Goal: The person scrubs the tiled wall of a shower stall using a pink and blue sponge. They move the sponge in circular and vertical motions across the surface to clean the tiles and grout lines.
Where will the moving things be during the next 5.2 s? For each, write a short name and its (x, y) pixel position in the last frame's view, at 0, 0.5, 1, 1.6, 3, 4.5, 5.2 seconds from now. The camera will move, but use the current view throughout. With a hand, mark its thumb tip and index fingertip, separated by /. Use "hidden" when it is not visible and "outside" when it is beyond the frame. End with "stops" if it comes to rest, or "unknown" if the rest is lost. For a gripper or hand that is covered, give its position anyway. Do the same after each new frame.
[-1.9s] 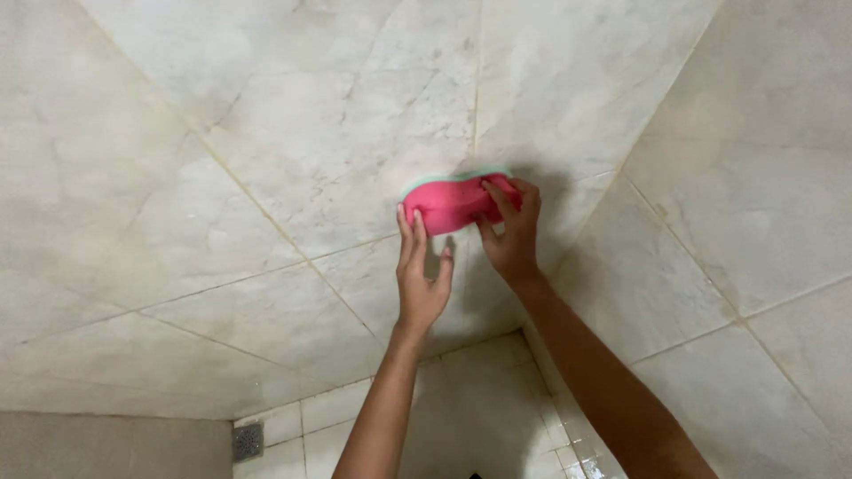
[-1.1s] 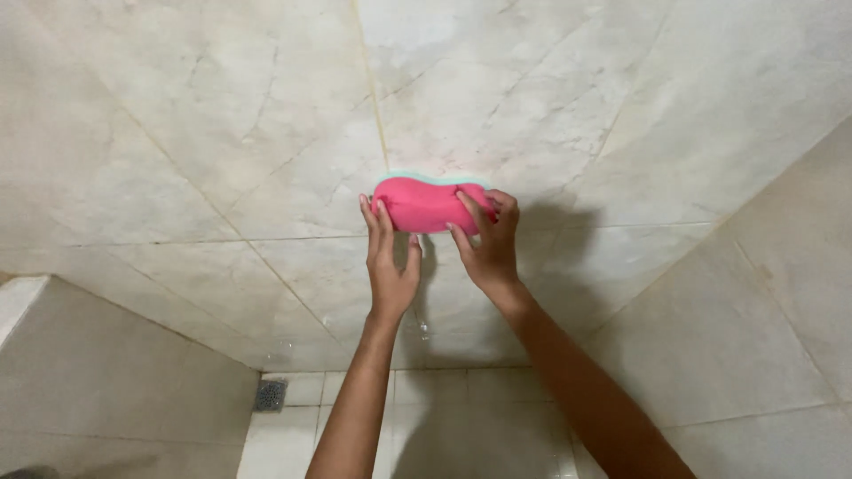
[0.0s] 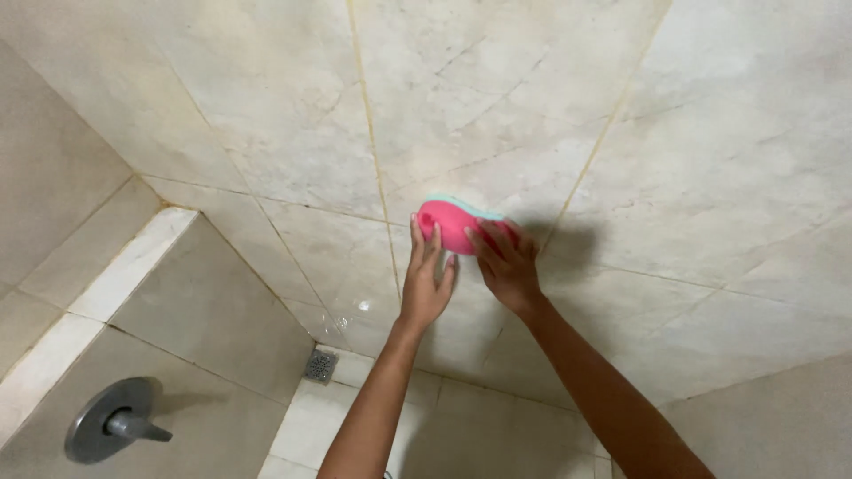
pink and blue sponge: (466, 229) (421, 223) (353, 219) (297, 186) (237, 158) outside (291, 18)
left hand: (453, 261)/(438, 221) (411, 253)/(391, 212) (356, 244)/(328, 210) (303, 212)/(266, 178) (242, 186)/(192, 148) outside (281, 63)/outside
right hand: (480, 253)/(469, 231) (431, 240)/(423, 215) (374, 245)/(359, 219) (315, 214)/(300, 187) (264, 180)/(241, 155) outside (344, 63)/(300, 3)

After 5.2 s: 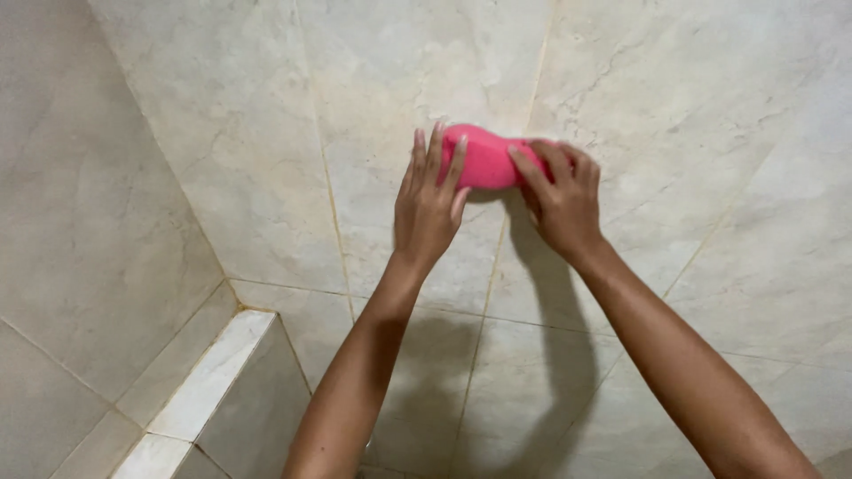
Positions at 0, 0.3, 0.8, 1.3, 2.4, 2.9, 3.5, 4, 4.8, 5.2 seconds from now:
pink and blue sponge: (497, 160) (536, 107) (527, 239) (624, 176) (606, 175) (569, 239) (494, 151) (412, 141) (346, 209) (358, 97)
left hand: (470, 190)/(462, 135) (500, 136)/(511, 80) (501, 266)/(499, 234) (588, 200)/(610, 159) (583, 198)/(592, 170) (529, 255)/(548, 232) (451, 176)/(468, 140) (382, 161)/(386, 123) (333, 234)/(319, 201) (343, 136)/(326, 82)
right hand: (524, 190)/(513, 151) (561, 138)/(561, 91) (555, 268)/(540, 241) (648, 210)/(651, 168) (607, 205)/(614, 175) (578, 269)/(573, 237) (510, 187)/(513, 142) (436, 177)/(429, 134) (367, 234)/(353, 207) (391, 126)/(375, 85)

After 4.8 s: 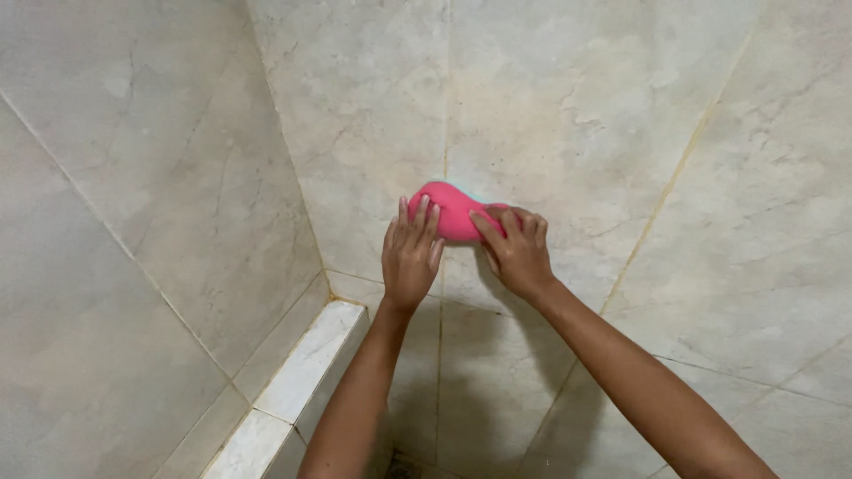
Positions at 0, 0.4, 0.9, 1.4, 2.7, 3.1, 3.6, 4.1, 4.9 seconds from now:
pink and blue sponge: (462, 216) (504, 99) (523, 207) (753, 128) outside outside outside outside (812, 351)
left hand: (443, 240)/(435, 206) (475, 140)/(472, 83) (496, 234)/(494, 201) (680, 166)/(709, 110) outside outside outside (851, 353)/outside (772, 374)/(783, 342)
right hand: (481, 243)/(472, 214) (534, 132)/(531, 87) (554, 237)/(538, 201) (785, 165)/(790, 115) outside outside outside outside (832, 376)/(836, 349)

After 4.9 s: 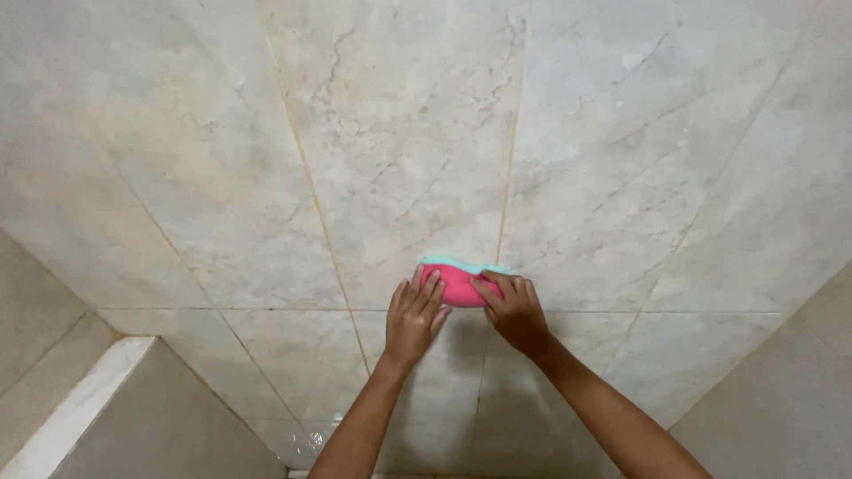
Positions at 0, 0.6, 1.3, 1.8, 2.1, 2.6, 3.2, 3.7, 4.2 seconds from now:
pink and blue sponge: (466, 283) (450, 231) (453, 285) (444, 314) (442, 331) (435, 302) (421, 318) (319, 314) (222, 323)
left hand: (448, 309)/(443, 281) (434, 251)/(422, 216) (427, 300)/(401, 265) (418, 327)/(407, 300) (423, 348)/(403, 319) (417, 321)/(401, 295) (404, 342)/(373, 311) (304, 337)/(272, 311) (211, 346)/(176, 323)
right hand: (486, 299)/(474, 277) (480, 260)/(472, 225) (467, 302)/(477, 272) (458, 323)/(455, 300) (459, 336)/(458, 310) (452, 313)/(453, 291) (438, 334)/(440, 305) (334, 329)/(330, 303) (242, 333)/(237, 309)

